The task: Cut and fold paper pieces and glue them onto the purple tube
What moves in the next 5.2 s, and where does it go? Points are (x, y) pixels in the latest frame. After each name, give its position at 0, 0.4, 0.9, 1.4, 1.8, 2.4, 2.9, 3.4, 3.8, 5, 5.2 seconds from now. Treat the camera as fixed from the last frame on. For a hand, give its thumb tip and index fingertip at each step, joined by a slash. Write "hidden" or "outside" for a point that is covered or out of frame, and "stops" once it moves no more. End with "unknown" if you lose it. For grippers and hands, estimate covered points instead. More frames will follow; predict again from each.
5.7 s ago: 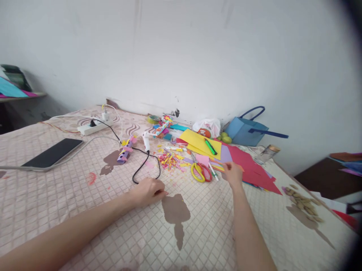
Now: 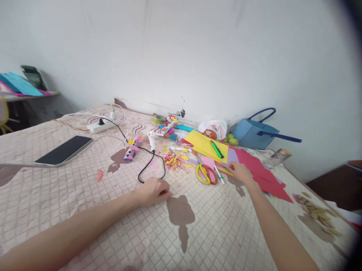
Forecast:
orange paper sheet: hidden hidden hidden (247, 173) (242, 171) (203, 156) (185, 181) (182, 177) (181, 171) (175, 184) (174, 183)
left hand: (171, 194)/(162, 198) (170, 194)/(162, 197) (171, 193)/(162, 197) (170, 193)/(162, 197) (170, 194)/(162, 197) (173, 189)/(168, 193) (168, 178)/(168, 176) (163, 169)/(165, 170) (157, 179)/(165, 174) (160, 179)/(149, 182) (159, 179)/(149, 179)
right hand: (228, 167)/(230, 171) (237, 166)/(234, 164) (240, 164)/(237, 163) (227, 169)/(224, 169) (224, 161)/(222, 163) (206, 163)/(204, 166) (199, 179)/(197, 179) (205, 196)/(195, 185) (203, 185)/(199, 184) (193, 197)/(198, 203) (194, 191)/(198, 196)

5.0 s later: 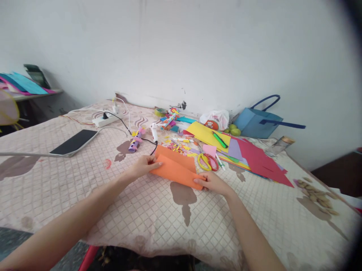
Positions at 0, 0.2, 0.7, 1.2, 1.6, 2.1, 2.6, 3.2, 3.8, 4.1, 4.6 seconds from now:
orange paper sheet: (177, 167) (176, 167) (175, 168) (175, 165) (173, 169) (172, 171) stops
left hand: (164, 165)/(153, 168) (163, 165)/(153, 166) (162, 162)/(157, 164) (159, 160)/(154, 163) (161, 176)/(158, 179) (151, 182)/(149, 185) (149, 180)/(143, 185) stops
right hand: (195, 180)/(200, 186) (195, 176)/(200, 181) (194, 176)/(200, 178) (192, 175)/(195, 175) (190, 186)/(195, 187) (192, 189)/(194, 197) (191, 187)/(198, 195) stops

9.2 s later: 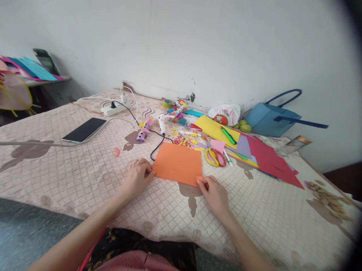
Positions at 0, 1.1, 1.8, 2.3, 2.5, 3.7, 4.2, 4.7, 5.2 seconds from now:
left hand: (153, 172)/(149, 175) (153, 172)/(150, 176) (153, 172)/(149, 176) (154, 172)/(151, 174) (154, 174)/(151, 175) (153, 170)/(148, 175) (152, 170)/(149, 172) (152, 169)/(153, 166) (155, 176)/(176, 175)
right hand: (199, 181)/(204, 188) (199, 182)/(204, 188) (199, 181)/(204, 188) (198, 187)/(201, 186) (200, 185)/(205, 189) (201, 180)/(203, 186) (200, 181)/(204, 184) (201, 181)/(201, 176) (198, 184)/(179, 180)

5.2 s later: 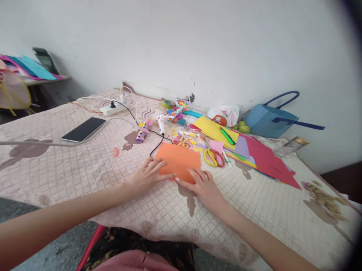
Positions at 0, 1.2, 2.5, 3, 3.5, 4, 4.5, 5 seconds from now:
left hand: (154, 176)/(175, 175) (139, 180)/(155, 177) (153, 174)/(152, 171) (155, 167)/(150, 171) (155, 170)/(154, 170) (154, 170)/(151, 172) stops
right hand: (197, 184)/(178, 180) (217, 199)/(201, 188) (197, 184)/(198, 184) (198, 183)/(198, 182) (200, 181)/(202, 186) stops

